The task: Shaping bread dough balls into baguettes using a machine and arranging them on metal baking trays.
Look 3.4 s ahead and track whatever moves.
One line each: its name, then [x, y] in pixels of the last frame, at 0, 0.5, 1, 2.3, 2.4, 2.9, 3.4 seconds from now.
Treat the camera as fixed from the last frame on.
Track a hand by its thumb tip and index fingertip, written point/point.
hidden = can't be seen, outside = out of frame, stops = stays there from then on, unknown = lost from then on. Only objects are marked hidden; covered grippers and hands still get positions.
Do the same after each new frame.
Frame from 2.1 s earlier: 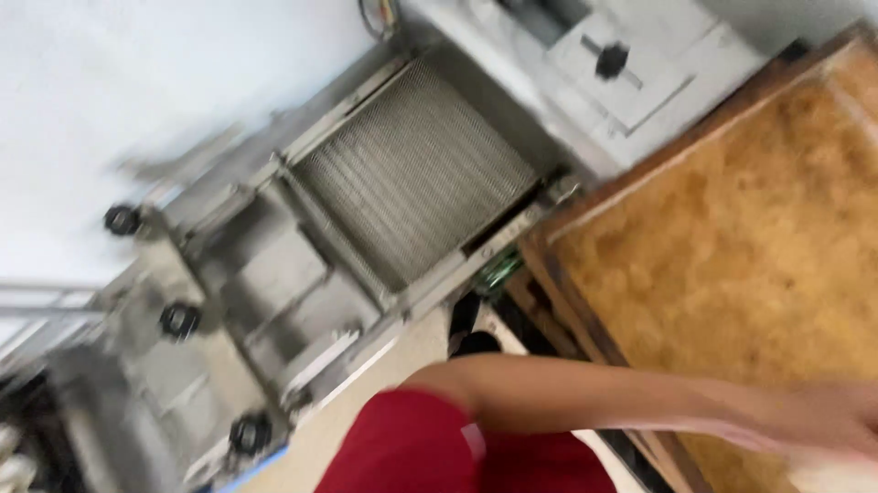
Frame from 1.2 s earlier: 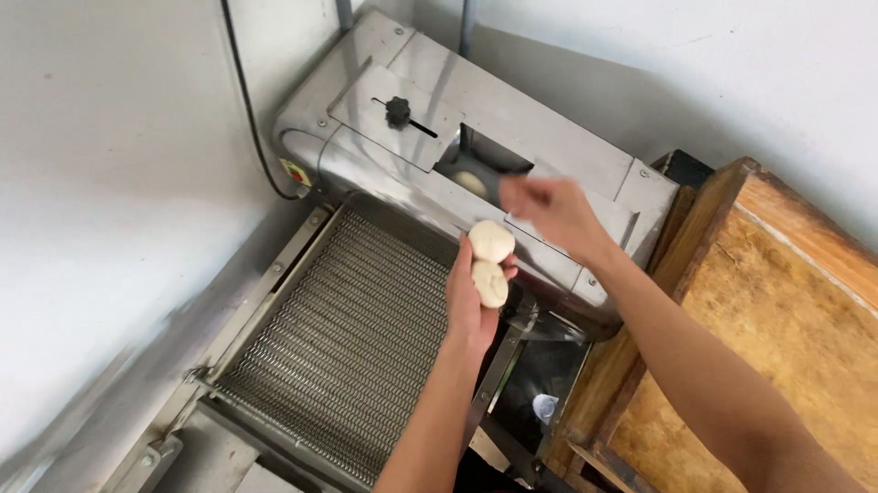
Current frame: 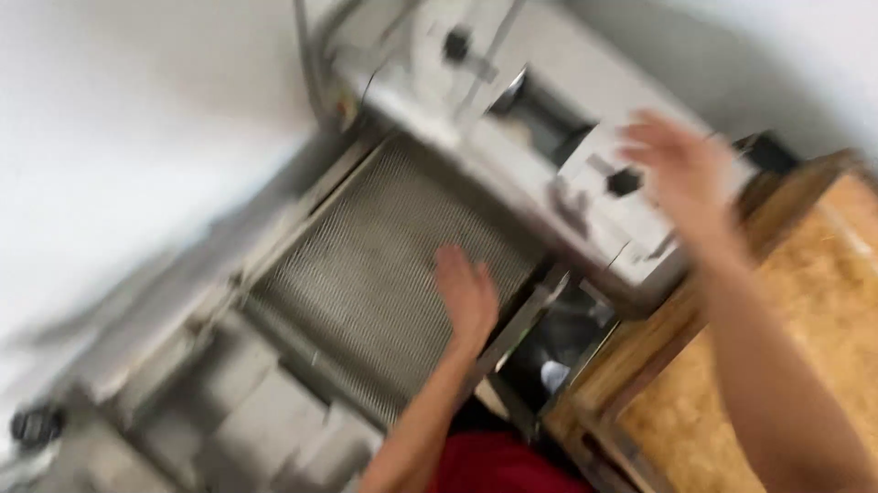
left hand: [486, 267]/[456, 247] [471, 305]/[459, 277] outside outside outside outside outside
right hand: [670, 132]/[637, 121] [673, 428]/[655, 383] outside outside outside outside outside

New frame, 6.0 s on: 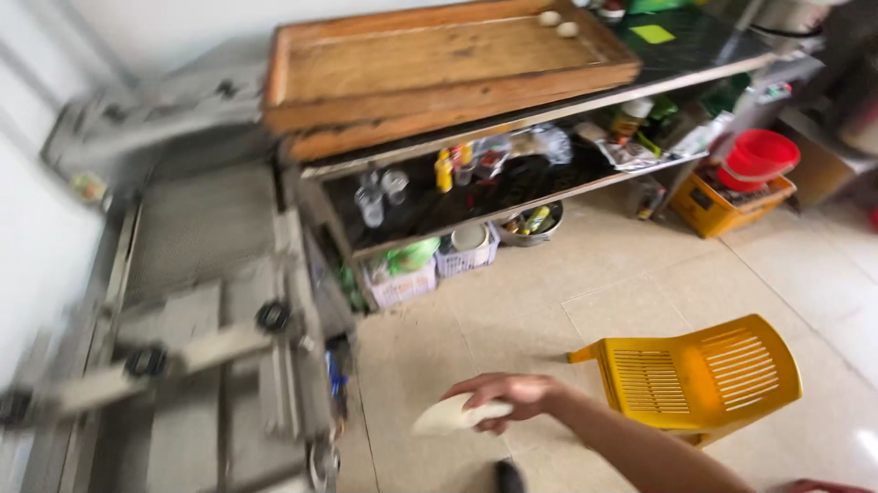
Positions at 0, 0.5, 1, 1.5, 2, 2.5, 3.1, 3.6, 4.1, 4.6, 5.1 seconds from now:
green plastic dough scraper: [653, 33] [653, 33] [653, 33] [653, 33] [653, 33] [653, 33] [649, 37] [706, 18] [660, 36] [646, 36] [646, 36]
curved dough roll: hidden [537, 255] [662, 28] [612, 36] [612, 36] [612, 36] [630, 34] [671, 33] [663, 35] hidden hidden
lumpy dough roll: [460, 414] [627, 214] [684, 96] [638, 81] stops
white dough ball: [549, 18] [549, 18] [549, 18] outside outside outside hidden hidden hidden hidden outside
white dough ball: [567, 29] [567, 29] [567, 29] [567, 29] [562, 32] outside hidden hidden hidden outside outside
right hand: [468, 411]/[440, 409] [650, 188]/[638, 188] [685, 56]/[686, 54] [635, 3]/outside [572, 28]/[564, 29] outside [648, 30]/[664, 11] [711, 1]/[712, 5] [673, 25]/[675, 22] [681, 22]/[678, 15] [691, 32]/[693, 31]

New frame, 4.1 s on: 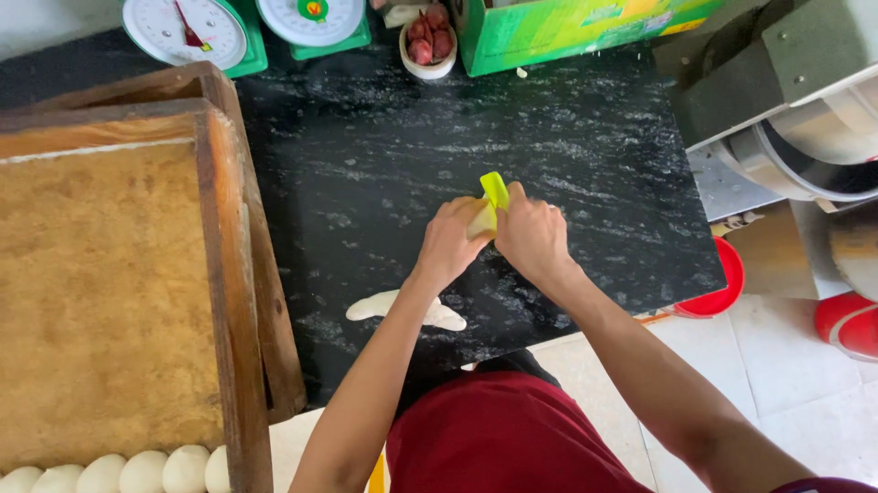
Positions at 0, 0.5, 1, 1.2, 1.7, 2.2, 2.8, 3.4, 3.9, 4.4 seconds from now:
green plastic dough scraper: [495, 193] [477, 167] stops
small white dough ball: hidden [421, 222] hidden hidden hidden [372, 195] [346, 167] [319, 210] outside outside
small white dough ball: hidden [508, 221] [569, 196] [591, 187] [558, 183] [580, 194] [591, 152] [606, 179] outside outside
left hand: [491, 235]/[486, 204] [433, 223]/[421, 208] [449, 207]/[433, 204] [423, 167]/[407, 168] [430, 168]/[415, 179] [392, 180]/[379, 179] [364, 153]/[351, 165] [343, 206]/[317, 190] outside outside
right hand: [503, 209]/[515, 199] [507, 235]/[508, 207] [549, 223]/[557, 220] [570, 182]/[581, 176] [549, 168]/[567, 170] [563, 178]/[572, 174] [572, 145]/[586, 146] [583, 184]/[611, 159] outside [432, 83]/[452, 39]

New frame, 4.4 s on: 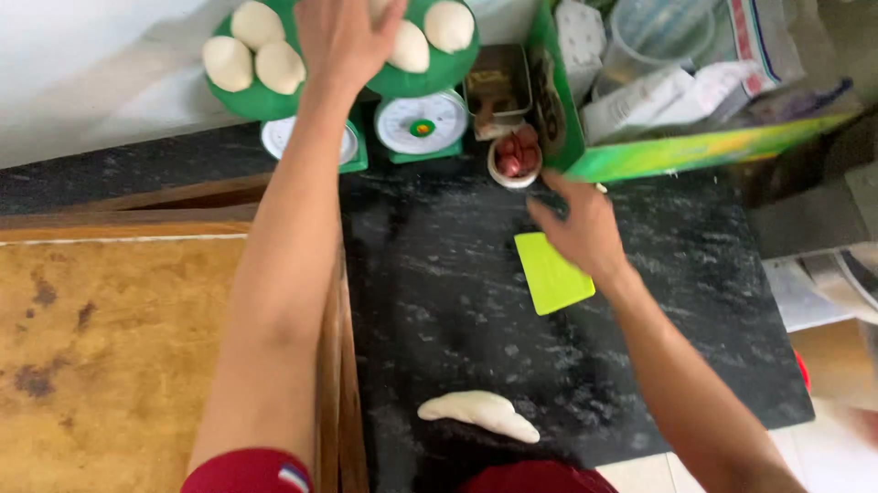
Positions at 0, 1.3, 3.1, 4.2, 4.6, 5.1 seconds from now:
green plastic dough scraper: [553, 273] [567, 332] hidden [494, 264] stops
lumpy dough roll: [480, 412] [518, 334] hidden hidden hidden hidden
small white dough ball: hidden hidden hidden [468, 343] [456, 353] [463, 367]
small white dough ball: hidden hidden hidden [618, 295] [620, 313] [623, 337]
left hand: [404, 13]/outside [530, 367]/[514, 325] [648, 279]/[631, 271] [483, 324]/[467, 336] [467, 335]/[454, 342] [489, 364]/[476, 363]
right hand: [531, 203]/[552, 165] [580, 357]/[591, 353] [595, 354]/[592, 342] [597, 286]/[614, 290] [599, 309]/[612, 310] [591, 336]/[611, 335]

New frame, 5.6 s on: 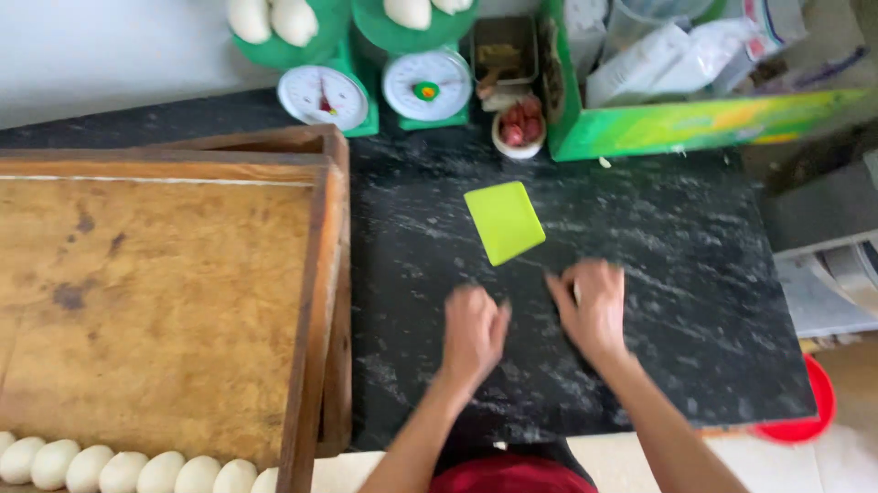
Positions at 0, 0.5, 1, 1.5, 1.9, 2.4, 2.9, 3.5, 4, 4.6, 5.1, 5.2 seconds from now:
small white dough ball: [457, 313] [453, 321] [354, 216] [231, 148] [223, 85] [257, 43] hidden hidden hidden hidden hidden hidden
small white dough ball: [578, 290] [614, 285] [525, 249] outside outside outside hidden hidden hidden hidden hidden hidden
white dough ball: hidden [264, 477] [264, 477] [264, 477] [264, 477] [264, 477] [264, 477] [264, 477] [256, 472] [252, 433] [222, 361] [156, 298]
white dough ball: hidden [232, 476] [232, 476] [232, 476] [232, 476] [232, 476] [232, 476] [222, 472] outside outside outside outside
left hand: [503, 310]/[490, 312] [469, 321]/[455, 308] [353, 218]/[360, 194] [240, 147]/[234, 121] [233, 80]/[216, 62] [286, 52]/[240, 24] [183, 405]/[194, 392] [193, 490]/[212, 467] outside outside outside outside
right hand: [552, 282]/[567, 284] [588, 284]/[609, 267] [513, 263]/[527, 229] outside [272, 41]/[263, 2] [339, 77]/[350, 40] [220, 389]/[214, 371] outside/[204, 488] outside/[222, 484] [180, 462]/[203, 440] [155, 388]/[184, 341] [78, 327]/[111, 290]

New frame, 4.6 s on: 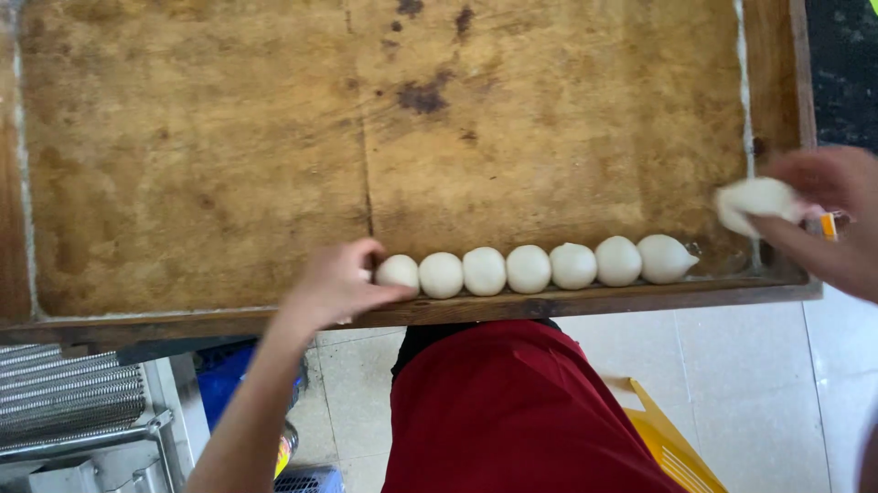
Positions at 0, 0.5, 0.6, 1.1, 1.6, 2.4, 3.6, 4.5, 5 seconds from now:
white dough ball: [757, 204] [634, 160] [603, 75] outside outside hidden hidden hidden hidden
white dough ball: [351, 294] [166, 340] [110, 347] outside outside outside hidden hidden hidden
white dough ball: [398, 275] [221, 261] [149, 265] outside outside hidden hidden hidden hidden
white dough ball: [484, 271] [484, 271] [484, 271] [484, 271] [484, 271] [484, 271] [484, 271] [446, 284] [333, 197]
white dough ball: [665, 259] [665, 259] hidden hidden hidden hidden [613, 271] [758, 272] [575, 170]
left hand: [412, 292]/[383, 253] [209, 291]/[193, 250] [116, 283]/[122, 255] outside outside outside [422, 295]/[419, 259] [440, 306]/[446, 273] [319, 217]/[313, 189]
right hand: [751, 223]/[768, 198] [616, 182]/[618, 133] [563, 105]/[555, 69] outside outside outside [580, 241]/[600, 209] [732, 311]/[771, 252] [558, 188]/[589, 160]

